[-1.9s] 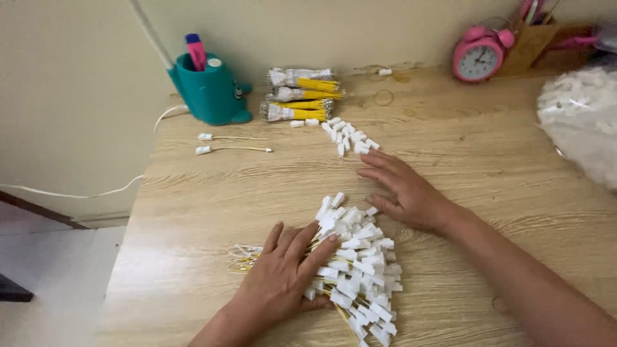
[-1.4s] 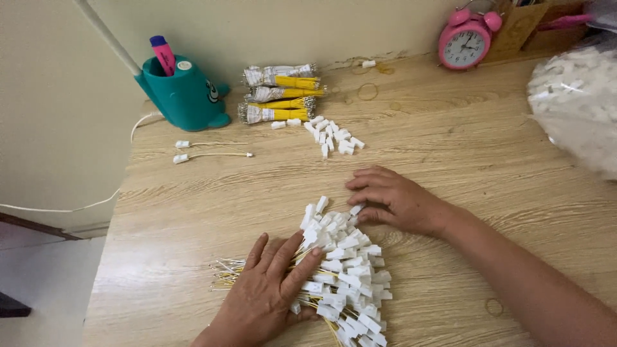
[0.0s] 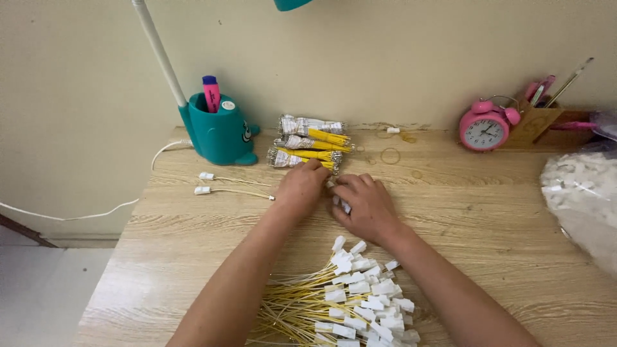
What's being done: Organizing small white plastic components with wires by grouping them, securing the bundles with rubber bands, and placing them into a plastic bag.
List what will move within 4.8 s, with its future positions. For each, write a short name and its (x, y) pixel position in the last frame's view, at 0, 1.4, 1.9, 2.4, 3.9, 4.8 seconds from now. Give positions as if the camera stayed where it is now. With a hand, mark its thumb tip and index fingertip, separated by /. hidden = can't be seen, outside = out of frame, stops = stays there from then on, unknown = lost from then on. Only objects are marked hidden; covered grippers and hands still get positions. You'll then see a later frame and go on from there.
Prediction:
handful of small white connectors: (336, 198) (322, 213) (329, 218) (324, 231) (320, 225) (306, 215)
left hand: (322, 179)/(325, 178) (297, 199)/(318, 189) (307, 204)/(328, 195) (302, 204)/(324, 195) (295, 208)/(317, 194) (286, 199)/(299, 185)
right hand: (332, 208)/(336, 195) (353, 207)/(358, 192) (361, 192)/(362, 183) (312, 212)/(309, 202) (351, 218)/(342, 199) (360, 249)/(349, 224)

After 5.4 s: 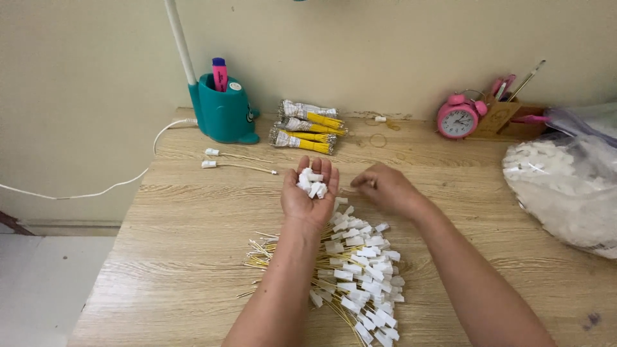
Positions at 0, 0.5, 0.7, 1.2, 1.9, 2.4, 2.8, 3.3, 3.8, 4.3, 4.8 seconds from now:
handful of small white connectors: (312, 183) (323, 186) (317, 183) (319, 188) (321, 185) (320, 183) (321, 184) (337, 190) (356, 203) (414, 196) (514, 221)
large clear bag of white connectors: (564, 191) (564, 191) (564, 191) (564, 191) (564, 191) (564, 191) (564, 191) (564, 191) (564, 191) (564, 191) (593, 197)
left hand: (292, 171)/(306, 158) (306, 171)/(319, 163) (299, 170)/(312, 161) (301, 174)/(313, 166) (303, 173)/(317, 164) (302, 170)/(316, 162) (304, 170)/(317, 162) (319, 175)/(334, 167) (348, 178)/(361, 178) (399, 178)/(415, 173) (496, 197)/(518, 195)
right hand: (358, 193)/(354, 188) (345, 157)/(332, 151) (345, 195)/(342, 191) (356, 178)/(354, 172) (388, 225)/(385, 217) (379, 235)/(374, 224) (381, 198)/(371, 181) (379, 179)/(372, 166) (365, 196)/(353, 190) outside (607, 246)/(602, 244)

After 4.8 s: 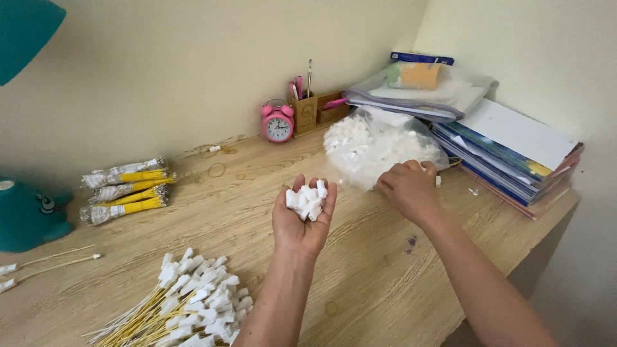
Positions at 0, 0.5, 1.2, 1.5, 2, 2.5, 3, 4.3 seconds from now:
handful of small white connectors: (308, 200) (341, 198) hidden hidden hidden hidden hidden hidden
large clear bag of white connectors: (381, 147) (375, 147) (379, 143) (386, 147) (383, 146) (383, 158) (388, 158) (385, 151)
left hand: (287, 186)/(301, 178) (322, 186)/(336, 178) (394, 151)/(379, 150) (378, 152)/(370, 143) (423, 169)/(427, 149) (396, 164)/(406, 154) (407, 126)/(406, 133) (390, 126)/(389, 123)
right hand: (384, 185)/(384, 184) (410, 148)/(414, 135) (409, 118)/(402, 123) (421, 113)/(415, 125) (411, 157)/(410, 147) (385, 187)/(380, 176) (391, 177)/(385, 165) (425, 149)/(417, 150)

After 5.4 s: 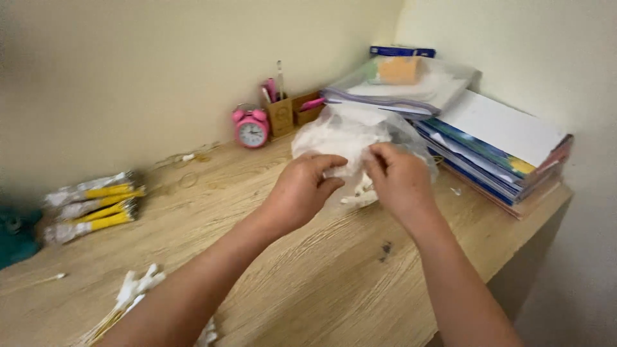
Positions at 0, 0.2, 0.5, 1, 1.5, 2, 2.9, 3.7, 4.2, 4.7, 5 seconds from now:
bunch of yellow wires with white connectors: (133, 294) (133, 294) (133, 294) (133, 294) (133, 294) (133, 294) (133, 294) outside outside stops
large clear bag of white connectors: (364, 149) (363, 152) (284, 178) stops
small plastic bag of white parts: (339, 175) (303, 201) (122, 236) outside outside outside (60, 292) (44, 298) (93, 291) (106, 288) (105, 289)
left hand: (341, 181)/(347, 161) (300, 188)/(303, 164) (104, 209)/(106, 192) outside outside outside (31, 314)/(16, 300) outside/(109, 337) (79, 292)/(78, 276) (88, 285)/(92, 271) (86, 280)/(88, 275)
right hand: (367, 161)/(365, 154) (362, 166)/(362, 161) (319, 236)/(330, 195) (252, 294)/(256, 262) outside outside (69, 264)/(80, 259) (71, 258)/(73, 263) (89, 279)/(100, 271) (100, 267)/(106, 265) (108, 261)/(116, 261)

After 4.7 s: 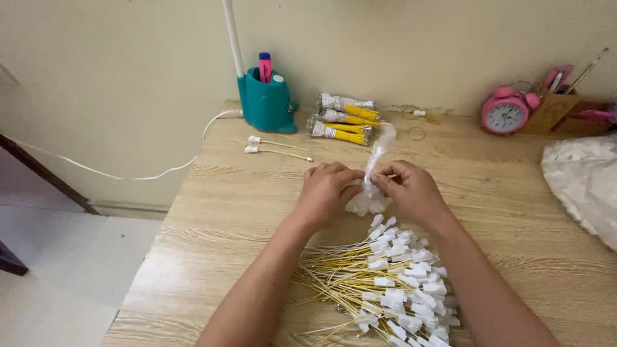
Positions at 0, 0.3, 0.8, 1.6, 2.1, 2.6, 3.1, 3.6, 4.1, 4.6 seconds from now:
small plastic bag of white parts: (367, 196) (362, 196) (363, 200) (363, 202) (361, 205) (361, 206) (361, 201) stops
left hand: (358, 186)/(362, 176) (353, 180)/(352, 178) (360, 179)/(359, 176) (358, 181)/(357, 185) (356, 182)/(359, 174) (351, 185)/(351, 184) (353, 180)/(357, 177) (348, 178)/(348, 166) (342, 171)/(344, 169) (344, 169)/(348, 167)

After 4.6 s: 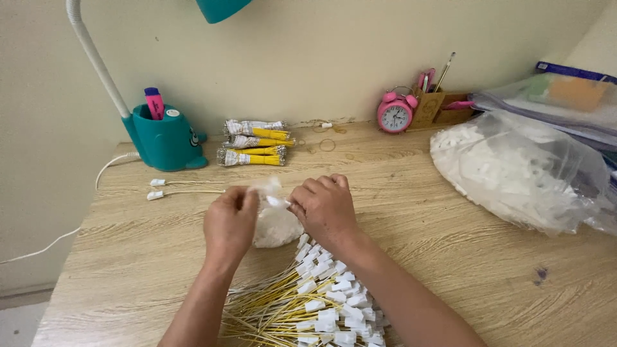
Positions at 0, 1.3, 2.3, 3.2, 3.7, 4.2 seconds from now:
small plastic bag of white parts: (276, 224) (291, 220) (292, 205) (291, 219) (285, 200) (295, 206)
left hand: (254, 196)/(259, 194) (289, 213)/(276, 206) (250, 200)/(248, 198) (271, 204)/(271, 199) (236, 187)/(230, 182) (273, 209)/(263, 181)
right hand: (293, 204)/(296, 204) (291, 190)/(290, 191) (325, 182)/(326, 181) (299, 199)/(297, 193) (340, 153)/(337, 155) (326, 197)/(320, 174)

